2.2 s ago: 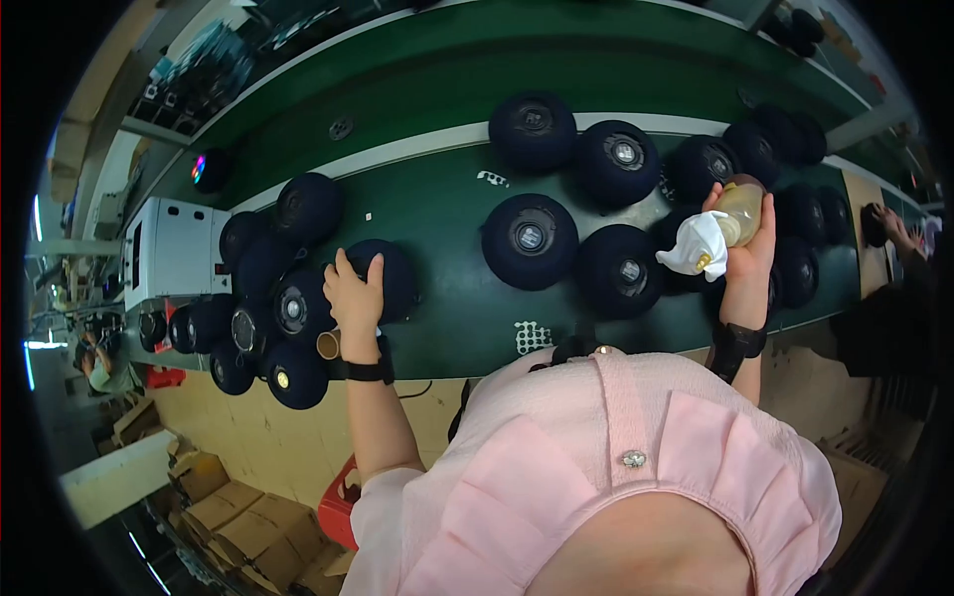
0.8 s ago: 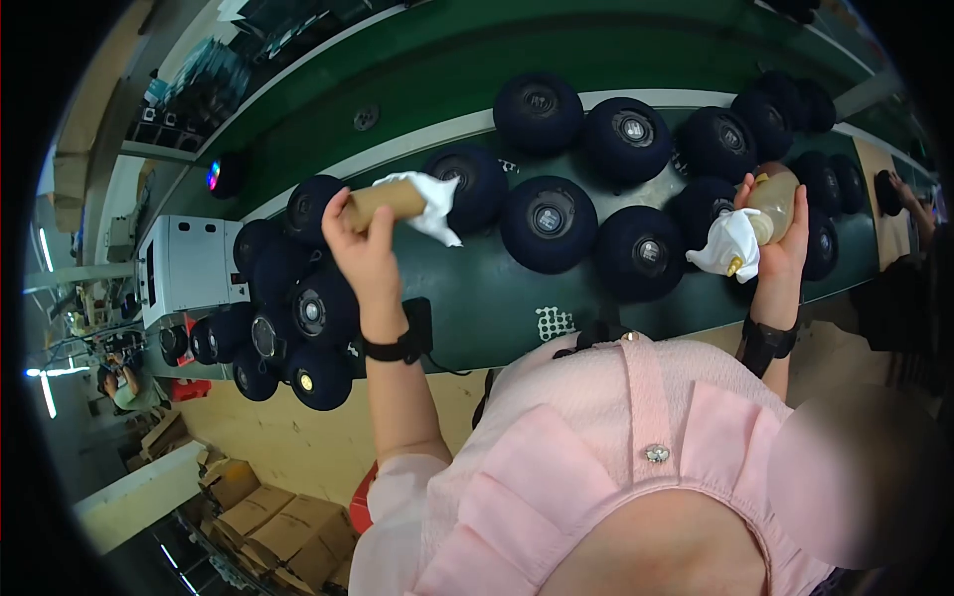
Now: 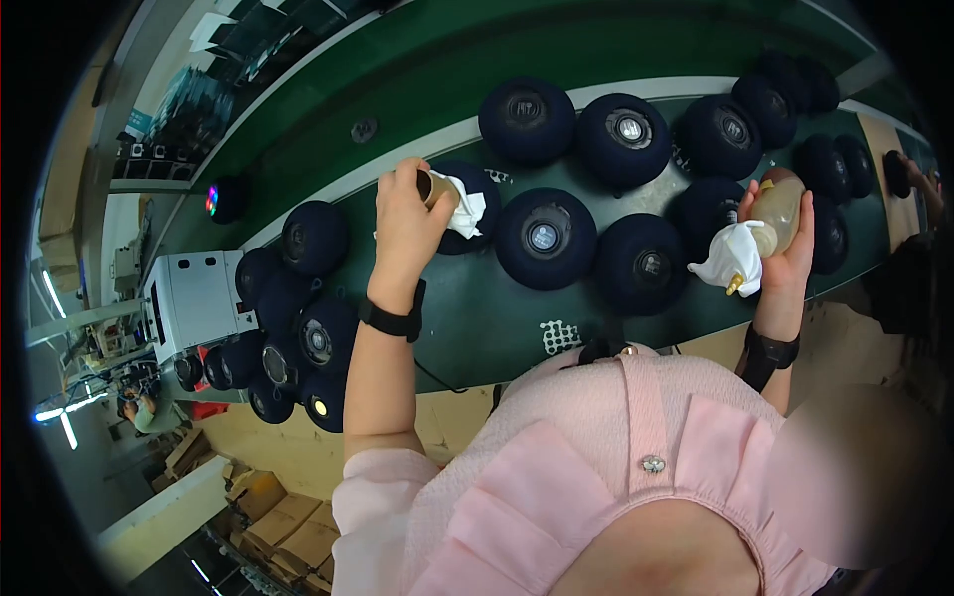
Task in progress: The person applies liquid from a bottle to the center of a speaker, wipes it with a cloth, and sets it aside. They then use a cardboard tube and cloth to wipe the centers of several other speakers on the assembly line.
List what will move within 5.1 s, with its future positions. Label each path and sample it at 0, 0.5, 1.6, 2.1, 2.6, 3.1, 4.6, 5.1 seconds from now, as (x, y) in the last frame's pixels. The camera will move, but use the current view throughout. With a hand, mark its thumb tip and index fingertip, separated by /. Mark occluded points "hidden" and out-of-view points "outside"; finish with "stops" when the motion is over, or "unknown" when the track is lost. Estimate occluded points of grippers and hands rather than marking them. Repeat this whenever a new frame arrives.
squeeze bottle with cloth-wrapped nozzle: (771, 221) (791, 224) (786, 229) (812, 267) (816, 277) (816, 289) (815, 295) (807, 296)
cardboard tube with white cloth: (446, 197) (452, 134) (547, 98) (655, 130) (659, 138) (678, 280) (642, 296) (673, 274)
left hand: (445, 196)/(423, 164) (453, 132)/(421, 104) (542, 93)/(526, 67) (652, 125)/(646, 94) (662, 139)/(653, 105) (675, 282)/(686, 253) (642, 305)/(654, 272) (677, 277)/(687, 247)
right hand: (804, 192)/(766, 178) (826, 204)/(793, 184) (824, 209)/(793, 191) (844, 258)/(819, 235) (846, 267)/(821, 244) (846, 282)/(823, 260) (847, 291)/(823, 265) (837, 292)/(817, 267)

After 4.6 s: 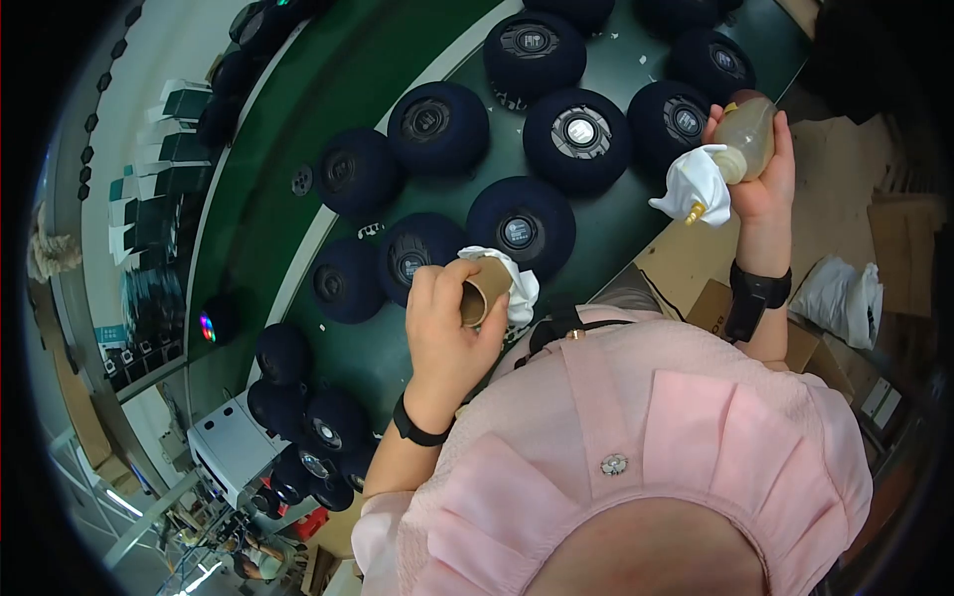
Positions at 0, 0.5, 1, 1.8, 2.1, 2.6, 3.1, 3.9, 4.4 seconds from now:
squeeze bottle with cloth-wrapped nozzle: (739, 145) (733, 150) (724, 135) (714, 136) (707, 131) (663, 116) (690, 124) (729, 129) (688, 103)
cardboard tube with white cloth: (489, 289) (529, 240) (390, 285) (407, 275) (405, 283) (364, 375) (361, 364) stops
left hand: (500, 296)/(478, 263) (532, 239)/(519, 205) (394, 288)/(363, 267) (409, 275)/(380, 254) (406, 289)/(374, 270) (366, 380)/(331, 385) (478, 322)/(458, 297) (520, 245)/(507, 215) (500, 233)/(482, 210)
right hand: (775, 115)/(728, 104) (767, 123)/(725, 110) (760, 100)/(711, 94) (744, 101)/(694, 98) (739, 94)/(689, 92) (694, 70)/(647, 74) (730, 89)/(680, 88) (770, 104)/(724, 91) (739, 76)/(678, 57)

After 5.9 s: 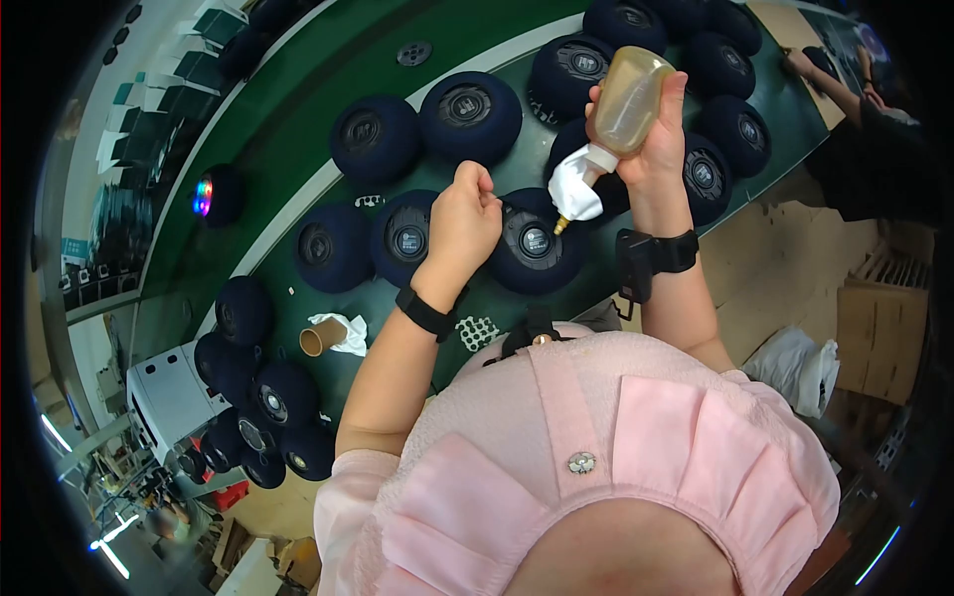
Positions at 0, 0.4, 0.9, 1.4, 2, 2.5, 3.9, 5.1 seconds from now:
squeeze bottle with cloth-wrapped nozzle: (623, 109) (582, 111) (554, 119) (563, 121) (634, 125) (673, 140) (587, 127) (724, 171)
round navy speaker with colored lights: (218, 195) (218, 195) (218, 195) (218, 195) (218, 195) (218, 195) (218, 195) (269, 109)
left hand: (492, 199)/(483, 189) (493, 205)/(481, 194) (488, 206)/(482, 191) (490, 207)/(482, 192) (491, 237)/(481, 223) (509, 217)/(517, 187) (491, 219)/(478, 202) (270, 101)/(253, 119)
right hand: (689, 79)/(616, 67) (641, 84)/(587, 62) (585, 91)/(565, 75) (596, 90)/(574, 76) (690, 107)/(636, 89) (731, 126)/(679, 100) (618, 105)/(602, 88) (765, 150)/(726, 132)

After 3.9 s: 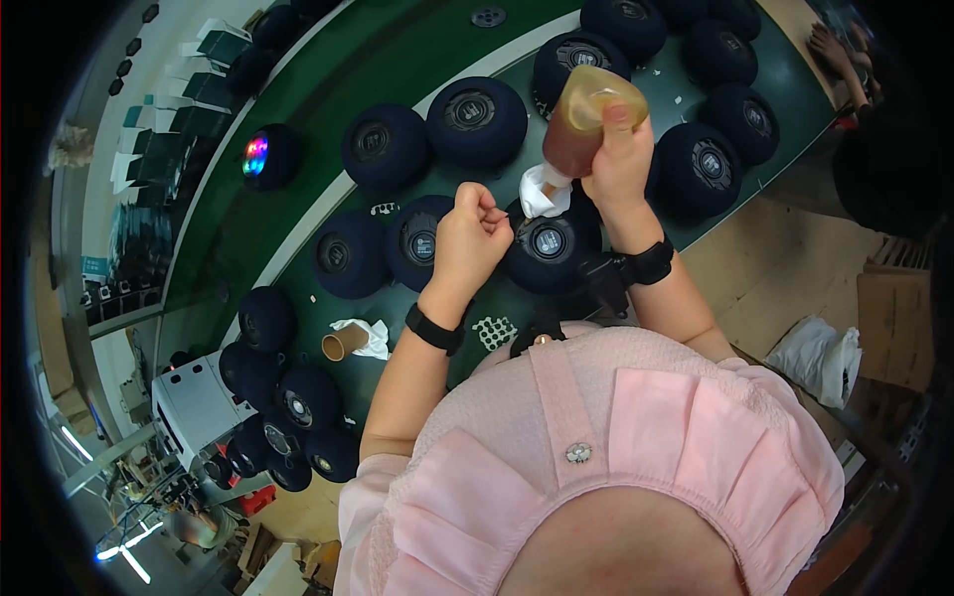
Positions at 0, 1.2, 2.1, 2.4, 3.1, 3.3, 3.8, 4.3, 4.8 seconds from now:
squeeze bottle with cloth-wrapped nozzle: (586, 124) (730, 159) (736, 175) (737, 179) (692, 151) (672, 133) (620, 122) (637, 149) (684, 146)
round navy fabric speaker: (549, 243) (549, 243) (549, 243) (549, 243) (555, 245) (566, 254) stops
round navy speaker with colored lights: (268, 155) (281, 124) (287, 266) (295, 272) stops
left hand: (501, 220)/(488, 205) (280, 117)/(265, 135) (294, 262)/(272, 256) (304, 256)/(291, 249) (534, 212)/(547, 193) (526, 211)/(527, 188) (524, 220)/(511, 200) (525, 225)/(510, 207) (522, 256)/(504, 242)
right hand: (614, 100)/(599, 84) (769, 135)/(729, 119) (778, 151)/(728, 127) (778, 162)/(731, 140) (745, 135)/(695, 113) (732, 115)/(681, 94) (654, 93)/(634, 83) (664, 147)/(647, 112) (746, 135)/(688, 106)

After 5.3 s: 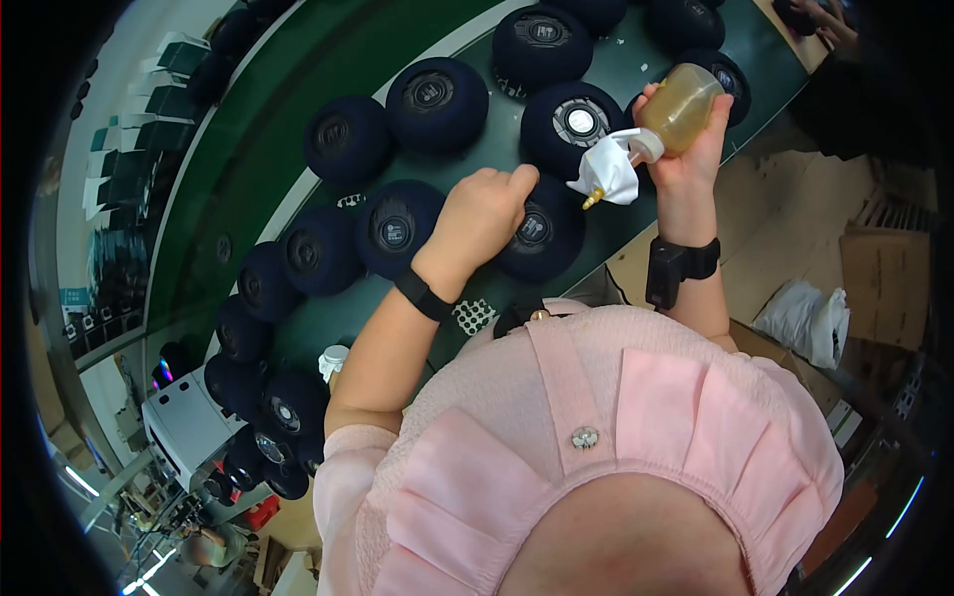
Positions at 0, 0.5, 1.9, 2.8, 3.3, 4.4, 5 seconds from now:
squeeze bottle with cloth-wrapped nozzle: (672, 115) (598, 101) (679, 123) (682, 120) (721, 143) (608, 28) (549, 7)
round navy fabric speaker: (437, 106) (437, 106) (437, 106) (437, 106) (437, 106) (437, 104) (458, 111)
left hand: (516, 197)/(521, 183) (503, 196)/(489, 177) (534, 205)/(548, 189) (536, 251)/(522, 184) (549, 275)/(515, 180) (417, 69)/(414, 51) (419, 101)/(415, 99)
right hand: (730, 101)/(673, 75) (655, 76)/(604, 59) (726, 110)/(673, 88) (731, 107)/(678, 83) (766, 137)/(723, 112) (666, 11)/outside outside

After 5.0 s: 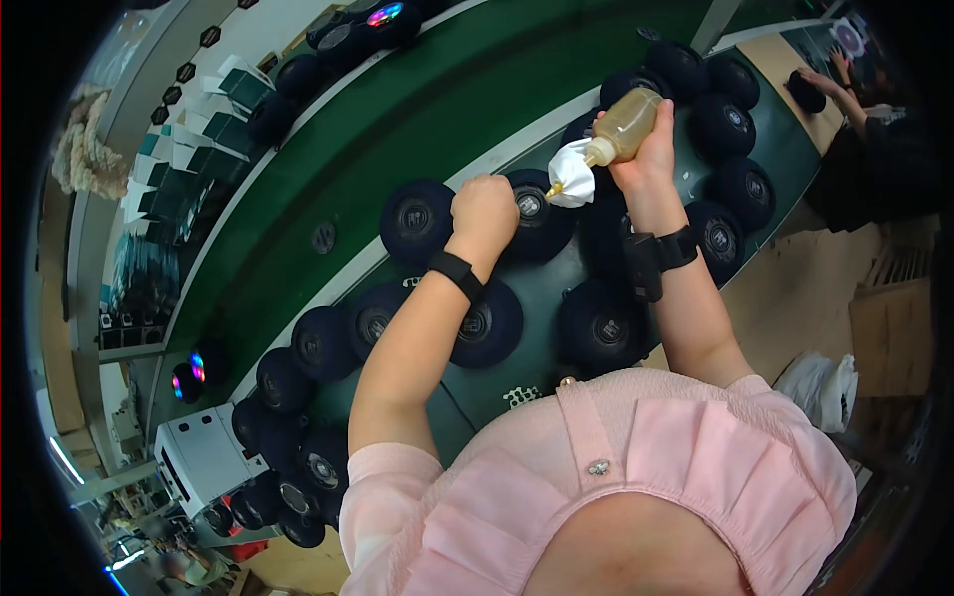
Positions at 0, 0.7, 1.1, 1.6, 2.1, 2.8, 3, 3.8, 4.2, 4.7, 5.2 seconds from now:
squeeze bottle with cloth-wrapped nozzle: (622, 127) (572, 115) (559, 112) (586, 116) (625, 117) (565, 107) (549, 109) (587, 111) (637, 125) (640, 117) (609, 102)
left hand: (502, 203)/(498, 199) (488, 203)/(478, 182) (493, 202)/(482, 184) (493, 210)/(480, 197) (518, 186)/(521, 167) (496, 198)/(486, 178) (498, 196)/(488, 180) (495, 206)/(480, 188) (498, 213)/(480, 199) (502, 176)/(516, 153) (490, 178)/(490, 154)
right hand: (670, 104)/(633, 99) (597, 79)/(584, 86) (568, 79)/(571, 82) (622, 88)/(598, 93) (674, 103)/(628, 98) (580, 74)/(576, 76) (553, 80)/(561, 79) (622, 80)/(602, 82) (680, 111)/(642, 105) (693, 99)/(656, 90) (650, 75)/(623, 75)

